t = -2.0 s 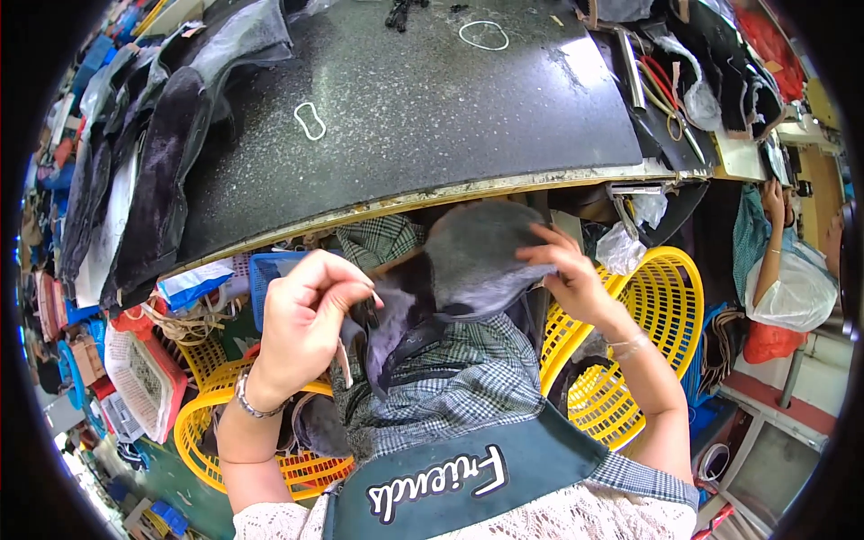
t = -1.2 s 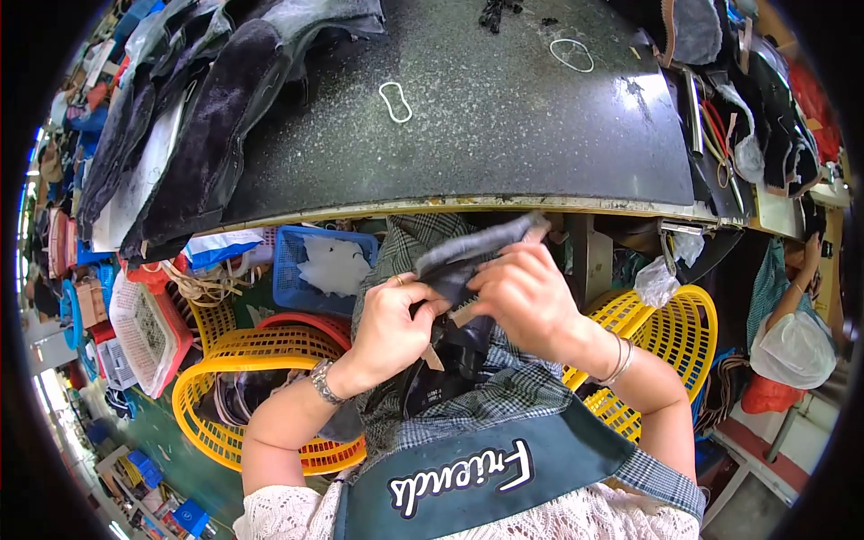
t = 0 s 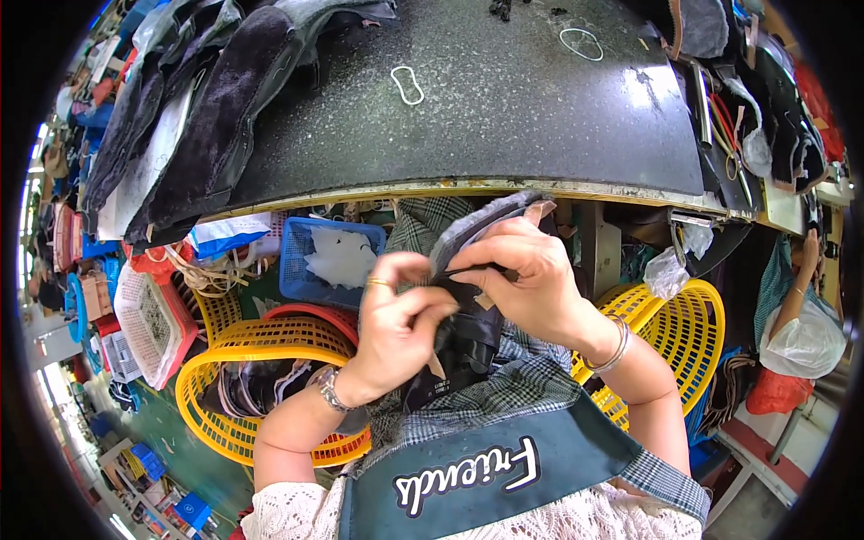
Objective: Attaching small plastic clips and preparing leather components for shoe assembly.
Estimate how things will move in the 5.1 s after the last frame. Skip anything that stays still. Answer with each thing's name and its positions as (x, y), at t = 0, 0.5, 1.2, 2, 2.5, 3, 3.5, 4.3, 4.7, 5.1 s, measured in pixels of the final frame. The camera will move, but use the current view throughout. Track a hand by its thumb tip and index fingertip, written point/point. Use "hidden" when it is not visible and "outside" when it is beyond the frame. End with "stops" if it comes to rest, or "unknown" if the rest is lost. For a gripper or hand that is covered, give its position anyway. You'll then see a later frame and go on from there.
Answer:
black fur-lined leather boot upper: (470, 304) (434, 336) (433, 337) (435, 343) (430, 336) (443, 300) (376, 264) (368, 231) (387, 233) (353, 289)
left hand: (447, 305)/(450, 299) (401, 278)/(402, 274) (407, 274)/(407, 266) (413, 291)/(418, 274) (408, 276)/(413, 272) (420, 248)/(426, 248) (434, 373)/(303, 188) (449, 286)/(418, 203) (456, 291)/(436, 213) (500, 279)/(469, 167)
right hand: (473, 272)/(467, 264) (442, 309)/(450, 272) (440, 320)/(454, 282) (438, 308)/(455, 282) (449, 312)/(436, 288) (471, 355)/(463, 338) (527, 388)/(535, 349) (479, 166)/(523, 84) (466, 236)/(460, 94) (493, 236)/(457, 144)

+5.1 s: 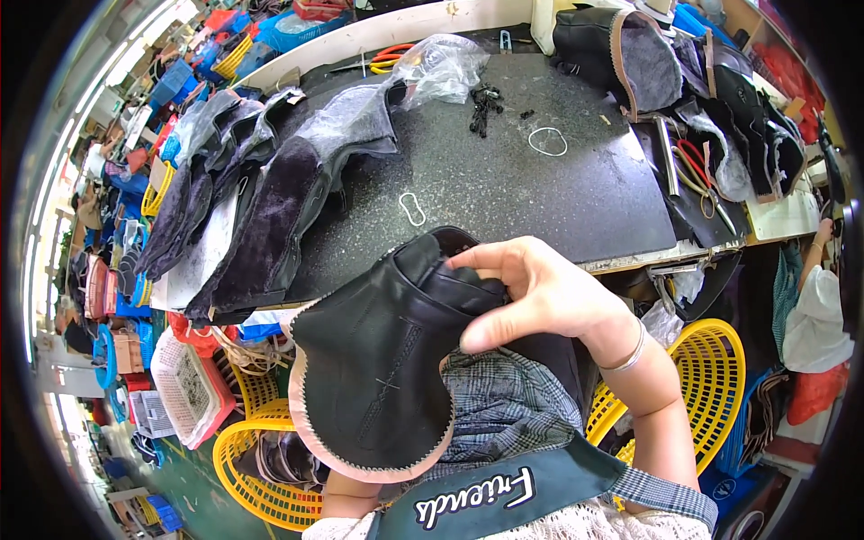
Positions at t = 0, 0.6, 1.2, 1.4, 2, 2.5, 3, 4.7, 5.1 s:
black fur-lined leather boot upper: (385, 354) (427, 348) (445, 356) (452, 360) (492, 428) (512, 460) (538, 426) (640, 132) (640, 132)
black fur-lined leather boot upper: (294, 169) (294, 169) (294, 169) (294, 169) (294, 169) (294, 169) (294, 169) (453, 342) (464, 347)
left hand: (482, 346)/(452, 277) (408, 333)/(408, 286) (405, 332)/(387, 311) (405, 337)/(385, 319) (467, 426)/(486, 387) (457, 480)/(442, 441) (457, 464)/(456, 452) (351, 423)/(354, 420) (482, 426)/(494, 419)
right hand: (469, 318)/(450, 258) (486, 291)/(492, 286) (497, 291)/(483, 300) (486, 293)/(494, 294) (503, 412)/(495, 375) (517, 448)/(534, 428) (550, 361)/(490, 376) (533, 408)/(514, 396) (490, 331)/(486, 329)

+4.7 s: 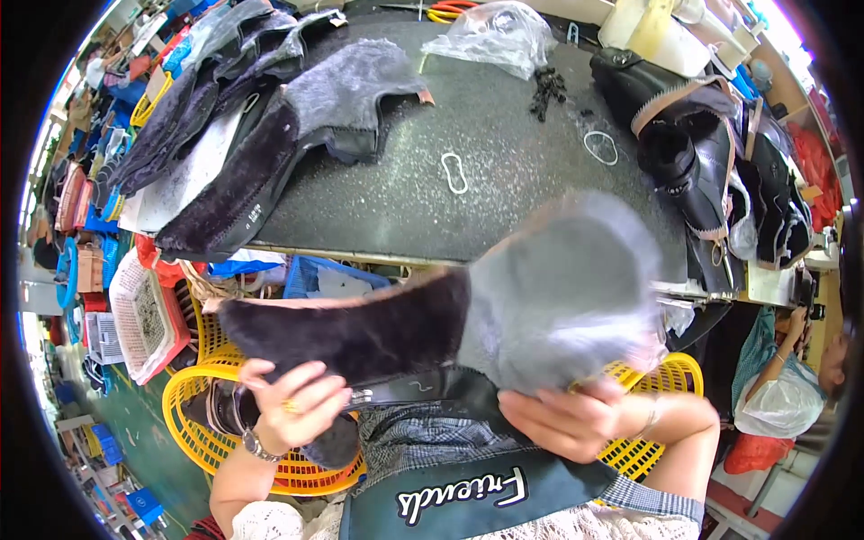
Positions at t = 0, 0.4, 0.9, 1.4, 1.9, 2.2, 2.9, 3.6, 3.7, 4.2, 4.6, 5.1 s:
black fur-lined leather boot upper: (466, 331) (471, 335) (475, 372) (479, 377) (474, 375) (471, 365) (477, 359) (494, 376) (493, 378) (478, 384) (482, 357) (453, 374)
small black plastic clip: (589, 115) (589, 115) (589, 115) (589, 115) (589, 115) (589, 115) (531, 222) (502, 276) (486, 298) (487, 336) hidden hidden
left hand: (330, 403)/(334, 399) (475, 422)/(487, 417) (441, 338)/(439, 339) (455, 386)/(477, 308) (434, 346)/(422, 344) (404, 364)/(429, 339) (447, 327)/(451, 315) (489, 334)/(464, 281) (490, 334)/(466, 280) (466, 341)/(478, 324) (444, 315)/(453, 303) (460, 353)/(465, 352)
right hand: (539, 415)/(527, 403) (508, 326)/(500, 322) (476, 304)/(459, 311) (471, 307)/(438, 326) (451, 291)/(446, 319) (465, 260)/(477, 273) (539, 203)/(529, 204) (510, 286)/(512, 276) (499, 303)/(503, 295) (495, 343)/(503, 341) (568, 375)/(557, 334) (488, 336)/(483, 326)

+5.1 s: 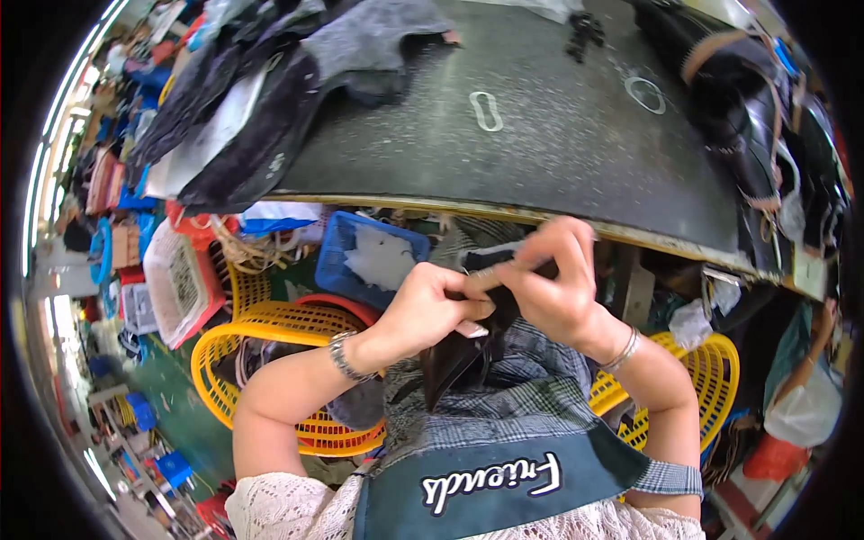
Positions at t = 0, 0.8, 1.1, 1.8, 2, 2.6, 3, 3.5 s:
black fur-lined leather boot upper: (479, 331) (496, 304) (483, 334) (465, 343) (465, 342) (468, 345) (469, 344) (472, 340)
left hand: (487, 307)/(493, 307) (497, 322)/(498, 314) (446, 278)/(457, 268) (451, 284)/(456, 273) (452, 283)/(460, 273) (455, 287)/(461, 276) (463, 292)/(467, 284) (471, 275)/(482, 273)
right hand: (517, 289)/(512, 276) (505, 277)/(499, 277) (494, 281)/(497, 278) (481, 296)/(496, 275) (480, 295)/(495, 275) (482, 295)/(502, 280) (487, 287)/(506, 274) (494, 315)/(473, 297)

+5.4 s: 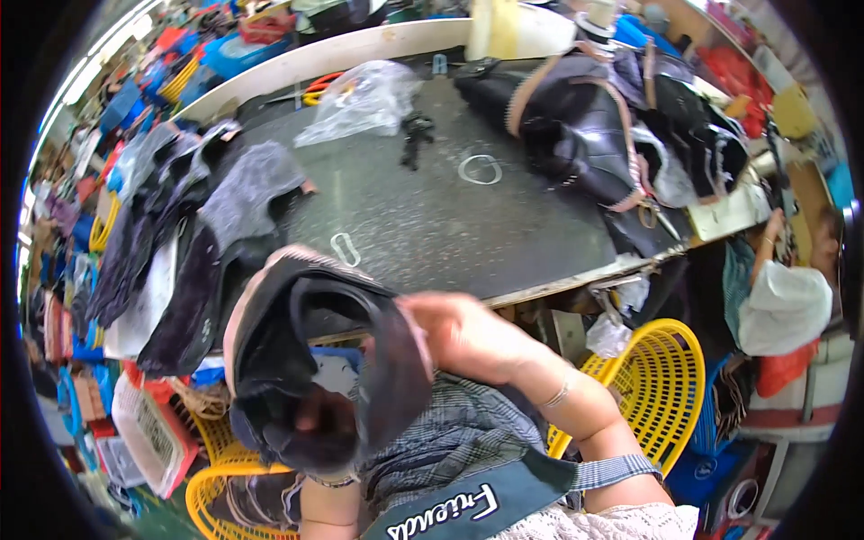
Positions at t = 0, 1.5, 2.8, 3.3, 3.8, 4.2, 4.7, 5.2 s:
black fur-lined leather boot upper: (583, 142) (524, 17) (423, 58) stops
black fur-lined leather boot upper: (331, 362) (615, 58) (510, 134) (510, 134) (510, 134) (535, 123) (522, 63) (498, 83)
black fur-lined leather boot upper: (209, 243) (209, 243) (328, 359) (417, 393) (419, 413) (427, 397) (423, 391) (420, 395)
black fur-lined leather boot upper: (510, 94) outside (398, 72) stops
left hand: (280, 419)/(302, 378) (444, 26)/outside (217, 457)/(215, 443) (360, 360)/(354, 357) (371, 406)/(366, 375) (393, 408)/(392, 404) (379, 397)/(375, 391) (380, 400)/(380, 394)
right hand: (435, 326)/(405, 281) (517, 52)/(535, 50) (408, 423)/(366, 415) (398, 333)/(393, 328) (372, 373)/(382, 385) (445, 133)/(501, 92) (511, 81)/(528, 59) (445, 156)/(453, 150)

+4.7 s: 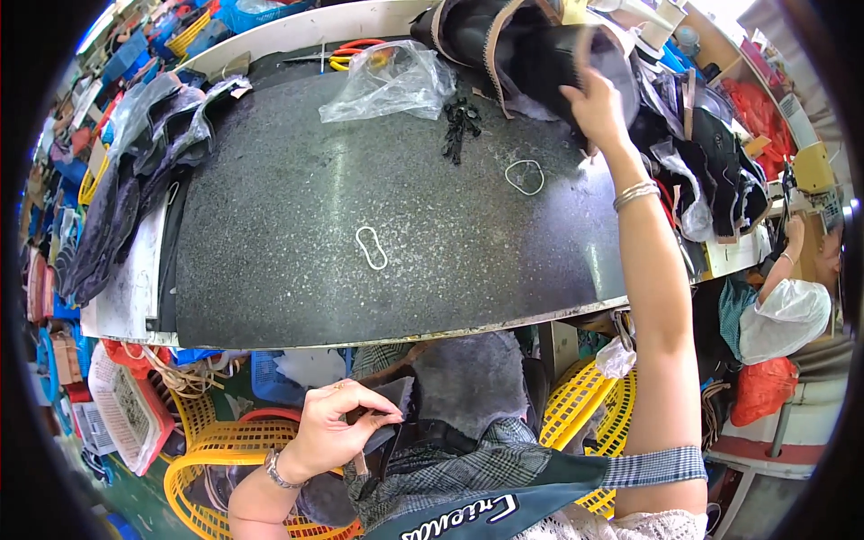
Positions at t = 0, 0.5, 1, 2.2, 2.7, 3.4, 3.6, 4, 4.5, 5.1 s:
black fur-lined leather boot upper: (574, 70) (555, 140) stops
black fur-lined leather boot upper: (432, 405) (429, 411) (419, 432) (412, 448) (429, 455) (424, 426) (411, 418) (406, 416) (415, 418) (389, 447)
small black plastic clip: hidden (478, 154) (410, 353) (391, 382) (400, 416) hidden hidden hidden hidden hidden
left hand: (391, 414)/(387, 410) (392, 419)/(392, 413) (404, 388)/(377, 349) (408, 404)/(367, 347) (394, 412)/(398, 398) (424, 429)/(427, 426) (402, 415)/(406, 414) (393, 407)/(399, 408) (405, 418)/(406, 411) (365, 408)/(369, 400)
right hand: (560, 86)/(582, 67) (476, 152)/(485, 147) (415, 355)/(412, 342) (405, 387)/(397, 379) (418, 426)/(408, 406) (446, 366)/(434, 363) (443, 391)/(433, 386) (433, 395)/(421, 392) (417, 399)/(422, 389) (410, 426)/(411, 404)

